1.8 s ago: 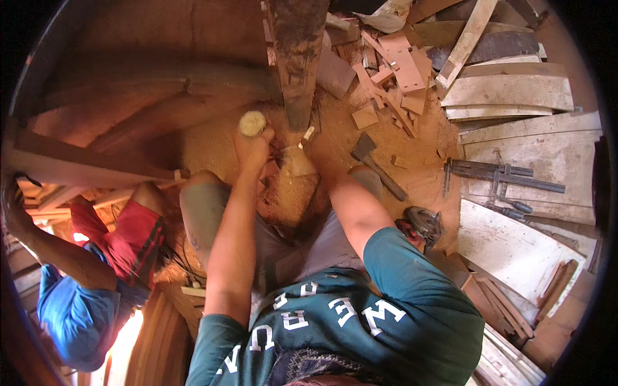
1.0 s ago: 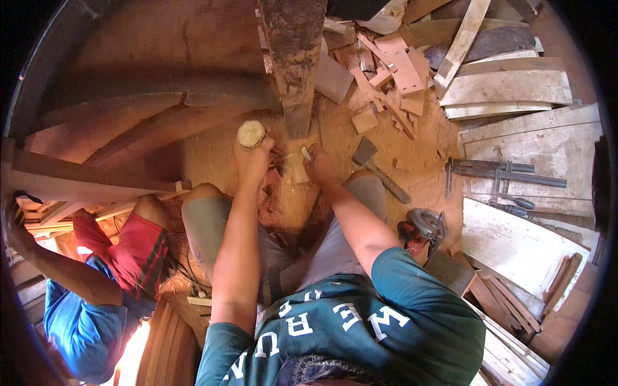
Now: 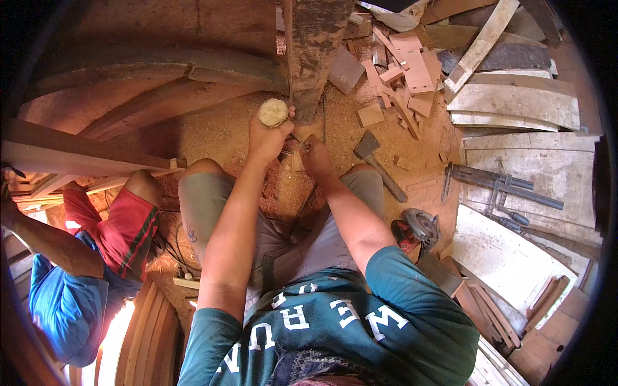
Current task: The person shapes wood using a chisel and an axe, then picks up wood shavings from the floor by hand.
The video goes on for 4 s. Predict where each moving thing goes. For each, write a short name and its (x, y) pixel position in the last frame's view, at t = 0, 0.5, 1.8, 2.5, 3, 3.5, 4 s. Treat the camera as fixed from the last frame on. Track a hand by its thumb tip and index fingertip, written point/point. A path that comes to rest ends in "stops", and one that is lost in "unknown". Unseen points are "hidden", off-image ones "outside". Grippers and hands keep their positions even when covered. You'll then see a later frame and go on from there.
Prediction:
chisel with a round, frayed wooden handle: (276, 118) (280, 117) (279, 119) (286, 123) (226, 101) (180, 119) (158, 140)
short axe with a wooden handle: (377, 164) (377, 164) (379, 152) (314, 144) (382, 152) (385, 166) (385, 166)
thin pale wood strip: (303, 145) (304, 147) (280, 154) (280, 154) (280, 154) (280, 154) (275, 149)
left hand: (291, 123)/(289, 109) (293, 123)/(292, 109) (292, 123)/(291, 110) (305, 128)/(301, 113) (244, 105)/(237, 87) (196, 117)/(182, 102) (174, 138)/(161, 125)
right hand: (302, 149)/(308, 145) (313, 145)/(315, 140) (388, 171)/(392, 156) (329, 168)/(335, 156) (377, 163)/(384, 157) (330, 155)/(329, 144) (283, 158)/(285, 138)

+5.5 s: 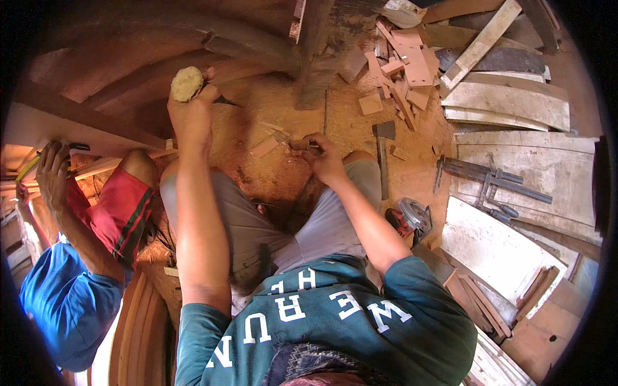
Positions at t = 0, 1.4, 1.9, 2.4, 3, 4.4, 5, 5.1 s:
chisel with a round, frayed wooden handle: (196, 88) (222, 87) (222, 88) (229, 86) (235, 87) (291, 98) stops
small brown wood block: (299, 145) (309, 125) (306, 130) (322, 123) (319, 141) (306, 123) stops
left hand: (212, 87)/(201, 71) (236, 88)/(227, 71) (240, 89)/(233, 73) (245, 89)/(237, 71) (249, 91)/(244, 76) (302, 107)/(298, 93) stops
right hand: (300, 153)/(303, 140) (312, 128)/(315, 122) (311, 133)/(312, 124) (310, 135)/(318, 127) (315, 132)/(315, 128) (305, 129)/(303, 125) stops

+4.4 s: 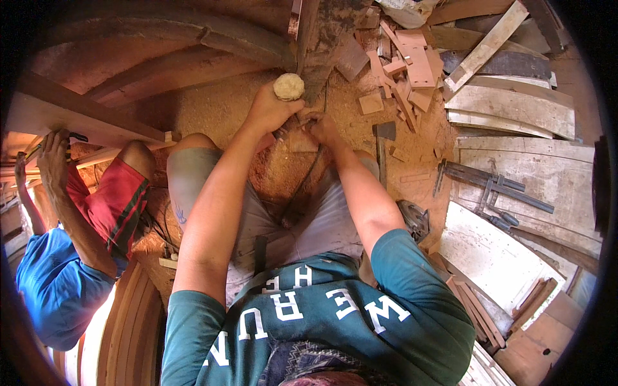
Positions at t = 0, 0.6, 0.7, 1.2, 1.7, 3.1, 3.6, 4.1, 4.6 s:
chisel with a round, frayed wooden handle: (291, 94) (291, 92) (291, 91) (294, 90) (289, 91) (268, 76) (264, 78) (284, 85) (294, 89)
small brown wood block: (305, 120) (307, 120) (306, 120) (301, 124) (301, 124) (305, 137) (298, 132) (305, 126) (305, 125)
left hand: (301, 102)/(298, 89) (303, 102)/(299, 88) (302, 101)/(299, 88) (304, 100)/(303, 89) (301, 101)/(300, 89) (282, 82)/(279, 74) (279, 82)/(276, 75) (295, 94)/(295, 81) (305, 101)/(301, 88)
right hand: (305, 126)/(304, 122) (304, 125)/(303, 119) (305, 126)/(304, 119) (373, 145)/(377, 139) (315, 130)/(314, 111) (313, 140)/(316, 131) (304, 136)/(303, 127) (310, 127)/(308, 120) (310, 127)/(309, 119)

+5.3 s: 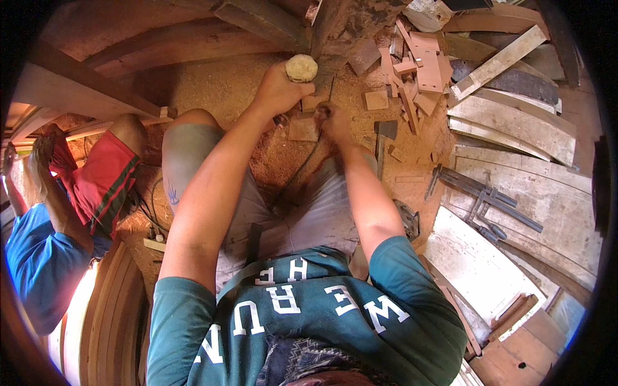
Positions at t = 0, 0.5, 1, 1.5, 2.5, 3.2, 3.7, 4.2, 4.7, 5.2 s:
chisel with a round, frayed wooden handle: (301, 74) (308, 76) (303, 73) (312, 77) (264, 55) (264, 56) (295, 73) (303, 74) stops
short axe with a wooden handle: (381, 151) (381, 151) (397, 148) (434, 149) (380, 144) stops
left hand: (312, 87)/(309, 74) (319, 89)/(316, 74) (313, 87)/(311, 72) (321, 90)/(319, 76) (278, 63)/(271, 50) (279, 66)/(273, 54) (308, 85)/(305, 69) (312, 88)/(309, 72) stops
right hand: (320, 113)/(321, 105) (380, 159)/(387, 156) (384, 157)/(390, 153) (400, 129)/(405, 123) (329, 127)/(329, 111) (306, 115)/(303, 104) (307, 114)/(304, 108) (308, 112)/(304, 105) (353, 115)/(356, 110) (371, 144)/(377, 142)

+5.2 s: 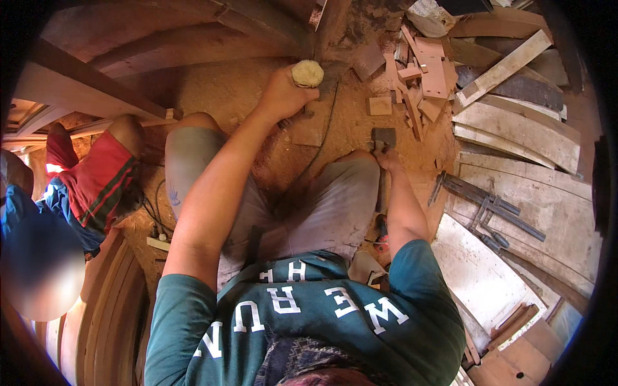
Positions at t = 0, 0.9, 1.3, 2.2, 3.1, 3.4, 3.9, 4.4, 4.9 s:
chisel with a round, frayed wooden handle: (307, 78) (307, 80) (290, 74) (301, 79) (306, 81) (307, 82) (313, 80) (311, 80) (315, 86)
short axe with a wooden handle: (382, 152) (365, 126) (365, 137) (380, 162) stops
left hand: (317, 91)/(314, 76) (315, 91)/(313, 74) (301, 84)/(295, 69) (311, 89)/(309, 75) (314, 93)/(316, 78) (315, 93)/(316, 78) (320, 92)/(319, 77) (321, 92)/(319, 76) (320, 100)/(325, 86)
right hand: (377, 151)/(383, 148) (350, 135)/(359, 123) (361, 134)/(370, 126) (314, 121)/(315, 118) (312, 122)/(315, 118) (313, 121)/(314, 117) (368, 128)/(371, 123) (378, 164)/(376, 156) (383, 166)/(387, 158)

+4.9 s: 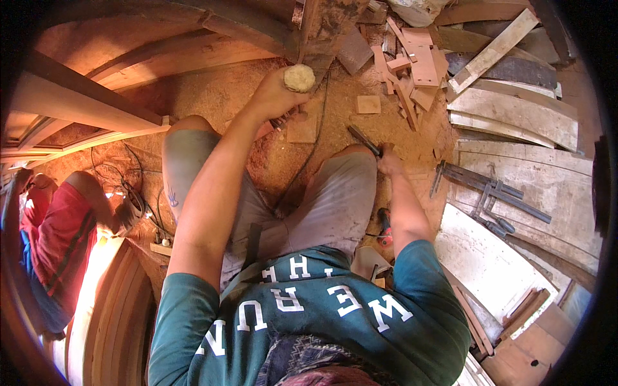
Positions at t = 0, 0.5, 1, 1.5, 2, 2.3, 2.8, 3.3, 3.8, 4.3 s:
chisel with a round, frayed wooden handle: (298, 83) (297, 80) (296, 75) (299, 78) (293, 83) (281, 75) (273, 75) (279, 74) (288, 79) (287, 78)
short axe with a wooden handle: (374, 150) (393, 124) (401, 114) (406, 105) (356, 114) (379, 135) (382, 150) stops
small brown wood block: (299, 116) (299, 116) (299, 116) (299, 116) (299, 116) (299, 116) (323, 114) (302, 116) (296, 116) (296, 116)
left hand: (305, 97)/(309, 83) (307, 94)/(309, 82) (306, 85)/(306, 73) (308, 91)/(308, 78) (299, 94)/(300, 77) (291, 85)/(288, 66) (283, 84)/(280, 66) (291, 84)/(289, 70) (300, 89)/(298, 75) (299, 88)/(297, 74)
right hand: (378, 157)/(381, 149) (381, 138)/(385, 135) (387, 121)/(400, 105) (374, 105)/(391, 90) (354, 134)/(360, 125) (375, 143)/(383, 139) (326, 121)/(328, 113) (296, 122)/(302, 113) stops

